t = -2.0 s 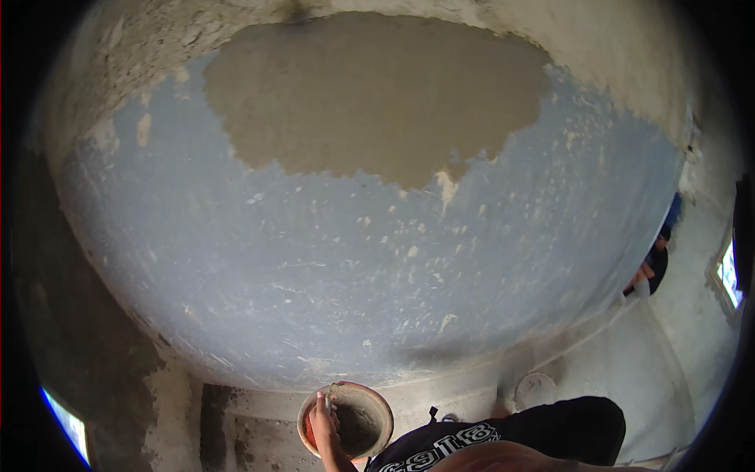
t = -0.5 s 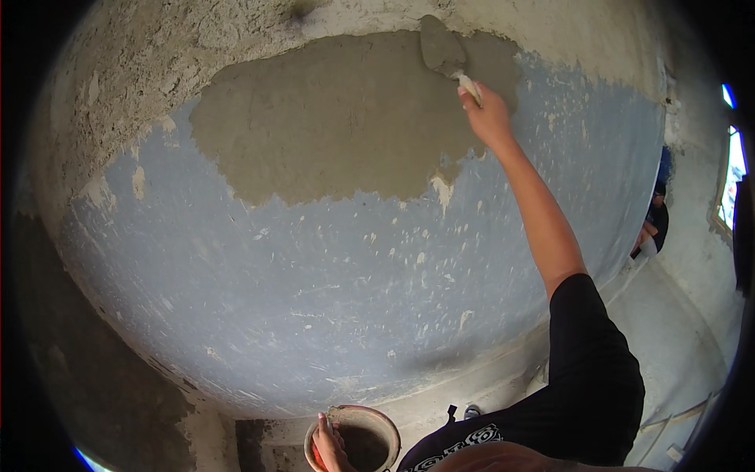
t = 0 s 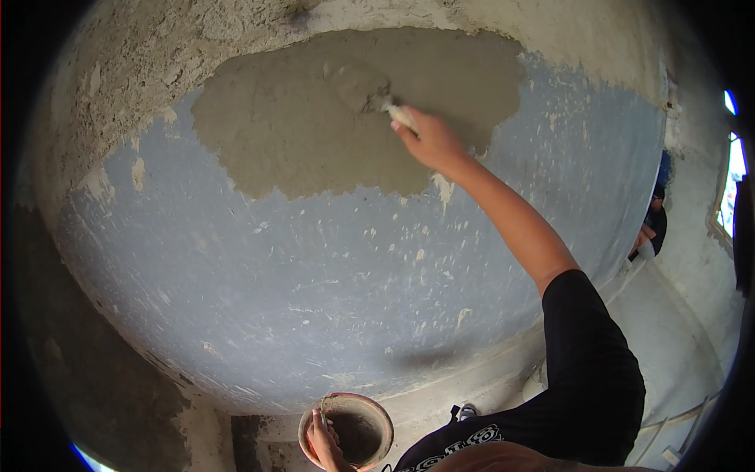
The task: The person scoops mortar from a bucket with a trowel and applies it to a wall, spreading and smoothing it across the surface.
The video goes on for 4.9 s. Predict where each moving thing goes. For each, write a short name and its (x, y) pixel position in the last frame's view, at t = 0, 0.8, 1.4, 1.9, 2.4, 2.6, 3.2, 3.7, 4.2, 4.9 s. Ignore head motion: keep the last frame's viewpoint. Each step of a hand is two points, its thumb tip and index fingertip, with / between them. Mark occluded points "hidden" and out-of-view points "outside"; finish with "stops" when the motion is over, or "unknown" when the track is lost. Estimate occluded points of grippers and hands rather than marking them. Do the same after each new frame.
orange mortar bucket: (346, 434) (340, 452) (369, 418) (426, 380) (442, 372) (450, 360) (453, 357) (447, 367) (442, 368) (421, 386)
pointed trowel: (370, 94) (525, 347) (550, 413) (550, 389) (535, 391) (538, 351) (479, 374) (447, 400) (430, 411) (429, 410)
left hand: (311, 411)/(329, 421) (314, 433)/(329, 442) (358, 385)/(363, 399) (397, 366)/(402, 380) (416, 373)/(409, 365) (422, 363)/(430, 368) (434, 355)/(440, 365) (435, 361)/(439, 371) (436, 364)/(440, 373) (379, 394)/(391, 395)
right hand: (397, 124)/(405, 112) (485, 381)/(486, 374) (518, 426)/(524, 418) (539, 406)/(538, 408) (547, 410)/(551, 413) (548, 369)/(545, 370) (512, 353)/(500, 350) (458, 387)/(456, 388) (441, 397)/(436, 399) (456, 387)/(441, 390)

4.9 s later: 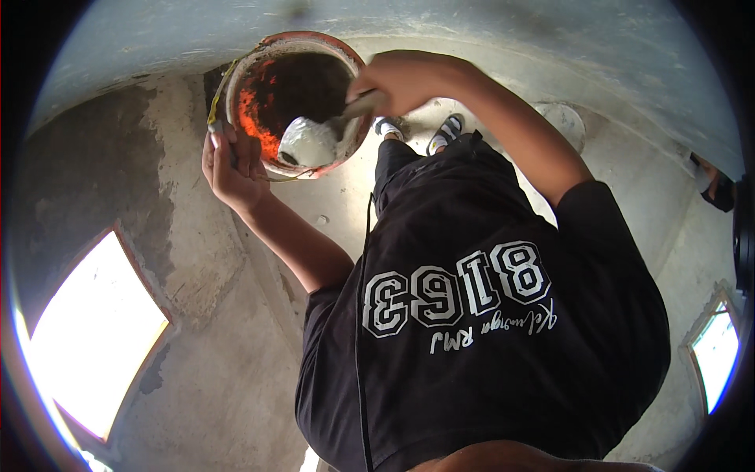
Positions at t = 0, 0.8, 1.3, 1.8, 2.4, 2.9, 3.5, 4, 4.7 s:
orange mortar bucket: (298, 106) (316, 97) (317, 79) (272, 80) (264, 88) (274, 83) (262, 99) stops
pointed trowel: (322, 133) (547, 64) (651, 57) hidden hidden hidden hidden hidden hidden
left hand: (210, 136)/(232, 131) (224, 105)/(271, 82) (243, 79)/(282, 51) (219, 78)/(248, 71) (202, 88)/(232, 80) (208, 84)/(238, 79) (204, 95)/(232, 85) (202, 100)/(230, 91) (200, 98)/(229, 92)
right hand: (385, 107)/(360, 99) (538, 140)/(515, 131) (578, 113)/(581, 97) unknown

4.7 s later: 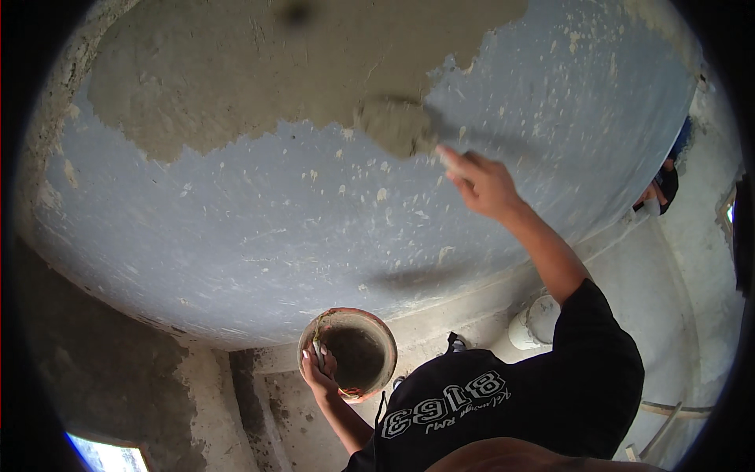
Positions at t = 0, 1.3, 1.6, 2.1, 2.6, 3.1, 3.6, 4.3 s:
pointed trowel: (405, 131) (391, 103) (385, 56) (410, 109) (427, 159) (413, 154) (396, 150) (401, 97)
right hand: (454, 174)/(442, 146) (437, 144)/(431, 114) (417, 123)/(409, 87) (441, 165)/(439, 136) (454, 197)/(452, 172) (448, 186)/(445, 162) (435, 185)/(428, 160) (433, 152)/(430, 122)

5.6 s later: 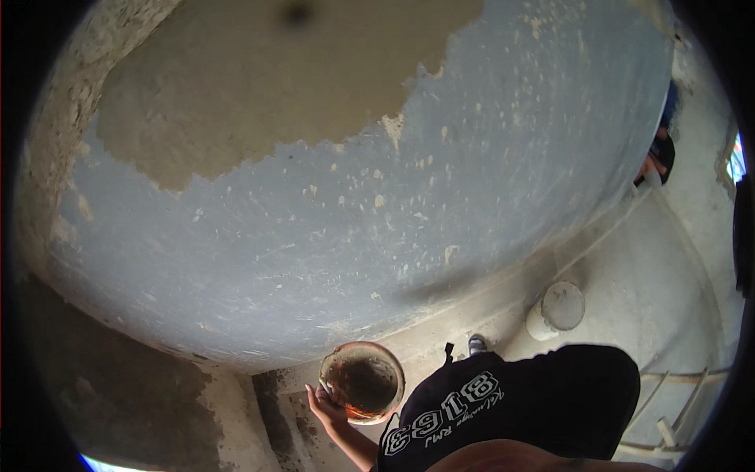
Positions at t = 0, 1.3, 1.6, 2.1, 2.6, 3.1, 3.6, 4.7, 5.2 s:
orange mortar bucket: (362, 382) (389, 433) (409, 386) (449, 386) (435, 380) (378, 379) (404, 361) (394, 366) (349, 377)
pointed trowel: hidden (535, 351) (541, 346) (548, 357) (511, 346) (431, 332) hidden (423, 368) (382, 377)
left hand: (303, 384)/(327, 383) (361, 426)/(371, 436) (372, 388)/(380, 382) (434, 345)/(435, 360) (420, 372)/(422, 379) (385, 343)/(398, 352) (403, 310)/(401, 322) (402, 317)/(403, 327) (320, 343)/(330, 352)
right hand: (492, 339)/(495, 332) (538, 378)/(539, 378) (540, 372)/(542, 377) (551, 383)/(551, 384) (531, 378)/(535, 360) (457, 332)/(446, 324) (439, 339)/(437, 336) (427, 358)/(419, 354) (415, 364)/(406, 353)

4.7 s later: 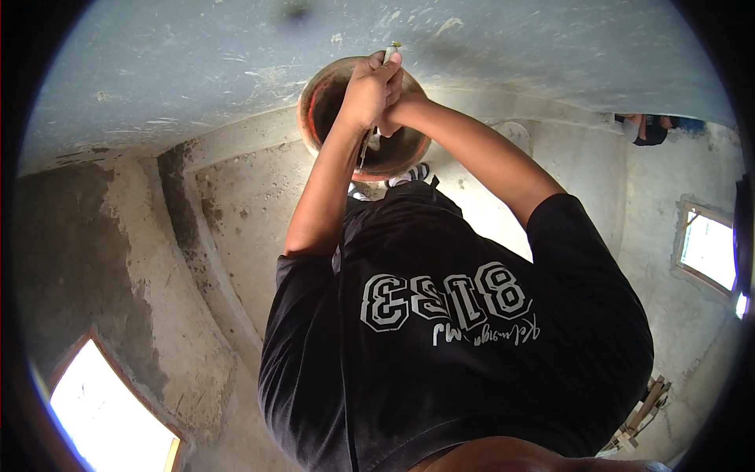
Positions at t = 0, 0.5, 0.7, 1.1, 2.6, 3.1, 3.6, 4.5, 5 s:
orange mortar bucket: (363, 119) (300, 124) (283, 123) (296, 126) (386, 64) (397, 47) (410, 56) (427, 54) (420, 54)
pointed trowel: (375, 138) (330, 137) (365, 100) (438, 76) hidden outside hidden hidden hidden
left hand: (398, 54)/(395, 69) (267, 65)/(278, 82) (205, 95)/(239, 100) (243, 76)/(284, 82) (307, 15)/(351, 31) outside/(367, 16) (347, 3)/(382, 24) outside/(401, 24) outside/(398, 23)
right hand: (384, 128)/(374, 120) (381, 127)/(370, 111) (420, 107)/(412, 94) (469, 116)/(454, 121) outside outside outside unknown

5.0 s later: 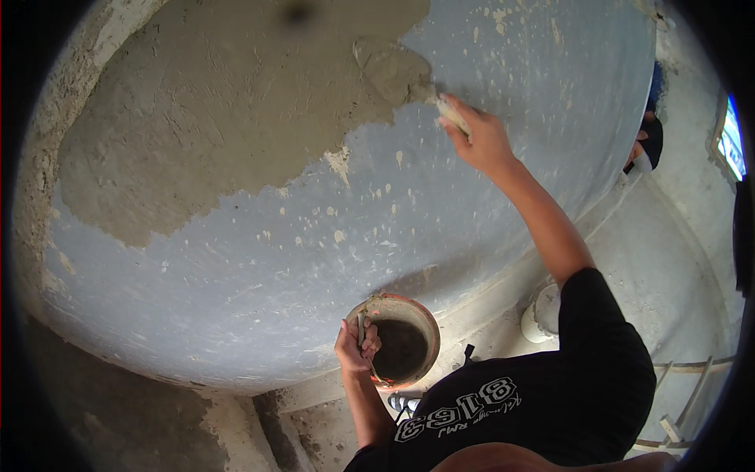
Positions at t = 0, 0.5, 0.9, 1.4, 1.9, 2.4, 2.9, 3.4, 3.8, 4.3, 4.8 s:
orange mortar bucket: (390, 341) (387, 342) (383, 342) (381, 347) (379, 349) (373, 352) (370, 357) (375, 360) (372, 361) (383, 359) (430, 338)
pointed trowel: (403, 77) (393, 59) (385, 149) (385, 171) (381, 181) (371, 56) (385, 173) (347, 145) (393, 154) (529, 357) (541, 346)
left hand: (338, 318)/(367, 324) (333, 320)/(362, 325) (328, 319)/(358, 325) (327, 325)/(356, 329) (327, 330)/(355, 334) (316, 335)/(346, 339) (313, 335)/(343, 340) (317, 343)/(347, 346) (321, 341)/(347, 346) (339, 339)/(362, 346) (388, 307)/(405, 322)
right hand: (446, 128)/(445, 101) (447, 110)/(442, 83) (449, 166)/(433, 146) (443, 177)/(426, 155) (440, 188)/(421, 169) (426, 93)/(418, 66) (443, 185)/(425, 164) (409, 160)/(394, 137) (449, 180)/(446, 159) (515, 351)/(519, 349) (533, 365)/(532, 369)

